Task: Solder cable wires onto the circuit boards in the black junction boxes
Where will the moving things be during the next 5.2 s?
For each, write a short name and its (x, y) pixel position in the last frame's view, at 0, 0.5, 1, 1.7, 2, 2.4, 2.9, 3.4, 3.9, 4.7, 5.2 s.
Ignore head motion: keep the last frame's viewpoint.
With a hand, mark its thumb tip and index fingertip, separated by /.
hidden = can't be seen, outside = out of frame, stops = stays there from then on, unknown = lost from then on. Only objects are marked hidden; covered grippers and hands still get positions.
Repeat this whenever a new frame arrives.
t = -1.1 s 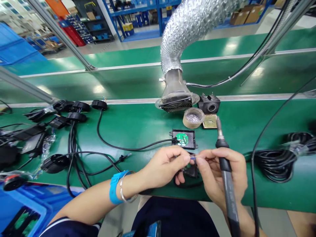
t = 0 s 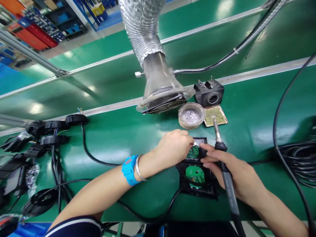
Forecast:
soldering iron: (226, 174) (253, 182) (248, 181) (238, 189) (253, 188) (230, 174) (230, 173) (233, 174) (251, 197) (250, 200) (244, 203)
coiled black cable with stripped wires: (184, 176) (189, 182) (190, 183) (190, 183) (190, 183) (189, 183) (189, 183) (189, 185) (190, 186) stops
black junction box with circuit board: (196, 149) (199, 148) (199, 148) (199, 148) (199, 148) (198, 149) (196, 149) (197, 150) (200, 154) stops
left hand: (190, 144)/(191, 145) (191, 142)/(191, 145) (190, 143)/(189, 146) (191, 143)/(189, 145) (191, 143)/(189, 144) (190, 146)/(195, 146) (190, 145)/(193, 147) (191, 146)/(192, 148) (194, 149)/(194, 151) (196, 151)/(192, 154) (195, 153)/(190, 156)
right hand: (209, 163)/(205, 154) (240, 174)/(235, 156) (222, 168)/(218, 157) (220, 175)/(214, 164) (234, 173)/(232, 161) (211, 159)/(210, 149) (213, 159)/(213, 149) (217, 160)/(218, 148) (225, 179)/(222, 169) (226, 182)/(221, 172) (223, 183)/(219, 174)

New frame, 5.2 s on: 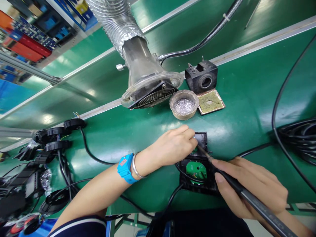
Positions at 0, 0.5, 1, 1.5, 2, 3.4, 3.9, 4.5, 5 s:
soldering iron: (242, 191) (238, 193) (247, 195) (272, 165) (300, 98) (231, 161) (251, 182) (257, 189) (257, 136)
coiled black cable with stripped wires: (189, 178) (189, 178) (189, 178) (192, 179) (199, 179) (192, 179) (191, 180) (191, 180) (194, 180)
right hand: (220, 171)/(214, 163) (218, 172)/(214, 165) (227, 176)/(223, 169) (240, 149)/(237, 136) (244, 95)/(246, 84) (209, 150)/(207, 137) (226, 167)/(217, 157) (231, 170)/(223, 160) (220, 129)/(213, 116)

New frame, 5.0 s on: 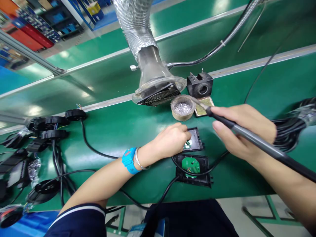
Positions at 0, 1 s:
soldering iron: (239, 130) (268, 111)
right hand: (213, 125)/(209, 113) (240, 106)/(242, 102)

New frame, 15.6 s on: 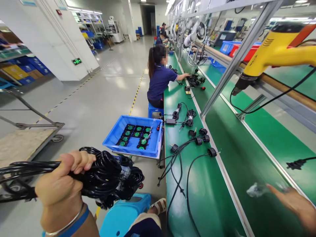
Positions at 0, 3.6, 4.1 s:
left hand: (69, 151)/(71, 174) outside outside

